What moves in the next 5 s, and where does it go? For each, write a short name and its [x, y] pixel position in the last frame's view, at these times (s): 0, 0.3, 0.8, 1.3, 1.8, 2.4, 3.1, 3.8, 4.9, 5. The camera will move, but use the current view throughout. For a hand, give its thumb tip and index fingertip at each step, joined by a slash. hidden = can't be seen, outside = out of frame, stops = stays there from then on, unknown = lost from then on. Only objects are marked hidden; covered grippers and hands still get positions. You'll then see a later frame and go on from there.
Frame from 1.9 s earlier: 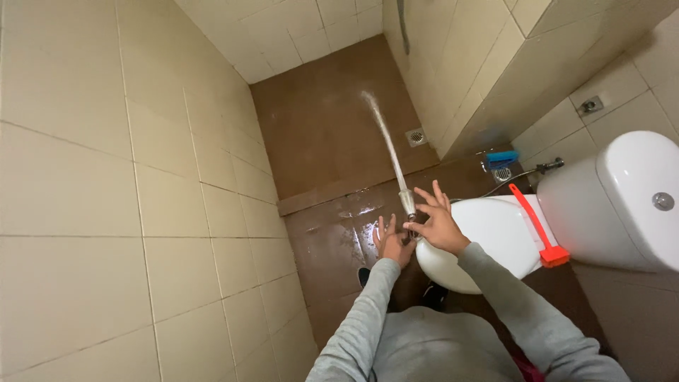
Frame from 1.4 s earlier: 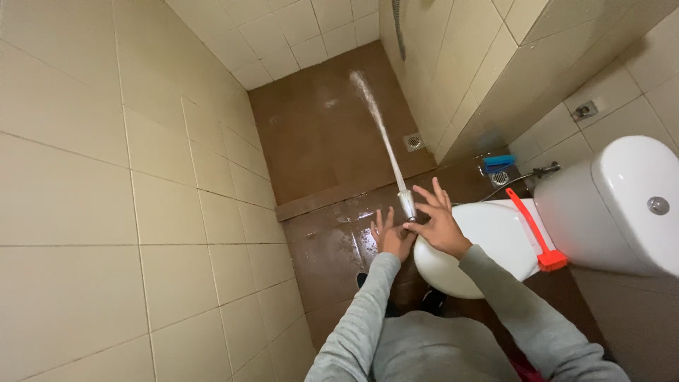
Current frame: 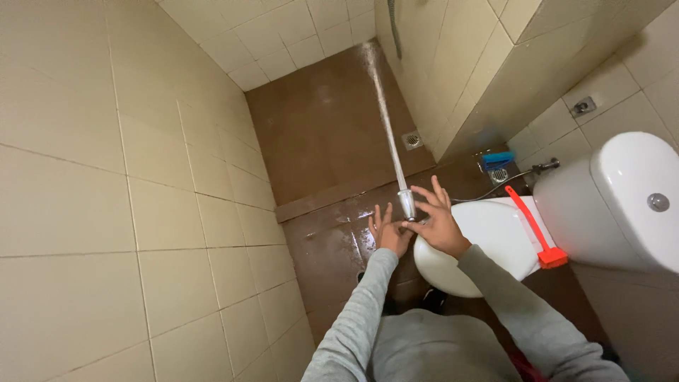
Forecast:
chrome handheld bidet sprayer: [407, 208] [402, 212] [395, 221] [389, 223] [383, 232] [382, 245] [375, 251] [373, 237] [417, 212] [422, 212]
left hand: [413, 231]/[409, 226] [411, 231]/[408, 229] [403, 234]/[403, 230] [399, 235]/[397, 225] [397, 239]/[395, 232] [397, 240]/[385, 229] [395, 243]/[378, 232] [387, 245]/[376, 227] [414, 224]/[413, 215] [418, 225]/[416, 217]
right hand: [405, 226]/[407, 207] [401, 230]/[402, 211] [397, 239]/[393, 218] [392, 241]/[385, 221] [389, 249]/[383, 231] [392, 258]/[373, 245] [389, 263]/[370, 252] [382, 254]/[371, 238] [416, 234]/[415, 212] [421, 233]/[420, 211]

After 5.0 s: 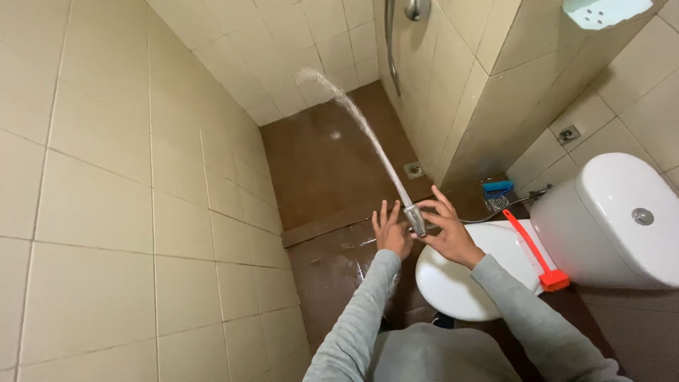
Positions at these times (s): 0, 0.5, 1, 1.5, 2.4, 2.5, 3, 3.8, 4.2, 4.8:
chrome handheld bidet sprayer: [416, 222] [441, 216] [472, 221] [495, 225] [491, 227] [491, 223] [463, 228] [435, 231] [441, 235] [464, 228]
left hand: [414, 236]/[412, 228] [433, 232]/[432, 223] [462, 236]/[457, 224] [465, 256]/[462, 247] [458, 256]/[456, 245] [464, 255]/[461, 248] [425, 260]/[424, 255] [401, 263]/[402, 257] [417, 265]/[416, 261] [446, 239]/[452, 231]
right hand: [414, 239]/[413, 218] [437, 235]/[443, 212] [465, 239]/[476, 217] [482, 247]/[491, 233] [477, 249]/[485, 237] [478, 245]/[485, 233] [446, 243]/[452, 236] [421, 243]/[426, 231] [430, 255]/[434, 229] [448, 240]/[462, 220]

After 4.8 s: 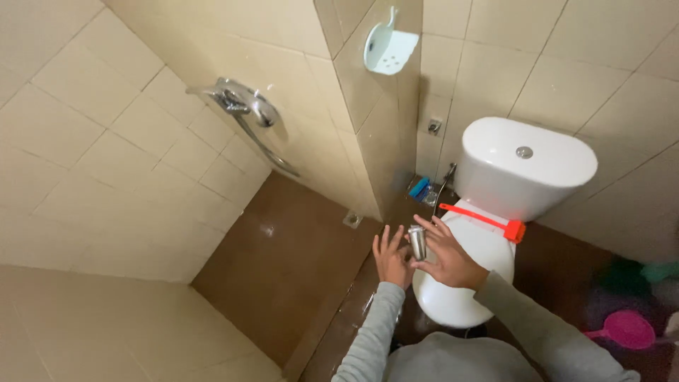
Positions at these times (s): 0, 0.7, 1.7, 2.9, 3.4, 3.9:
chrome handheld bidet sprayer: [417, 244] [406, 228] [416, 202] [402, 207] [439, 198] [463, 198]
left hand: [414, 260]/[412, 250] [399, 229]/[398, 217] [407, 213]/[406, 202] [395, 217]/[394, 208] [425, 208]/[426, 202] [447, 206]/[446, 196]
right hand: [412, 268]/[409, 243] [402, 241]/[398, 223] [407, 217]/[407, 192] [394, 222]/[393, 200] [430, 213]/[433, 193] [456, 210]/[459, 192]

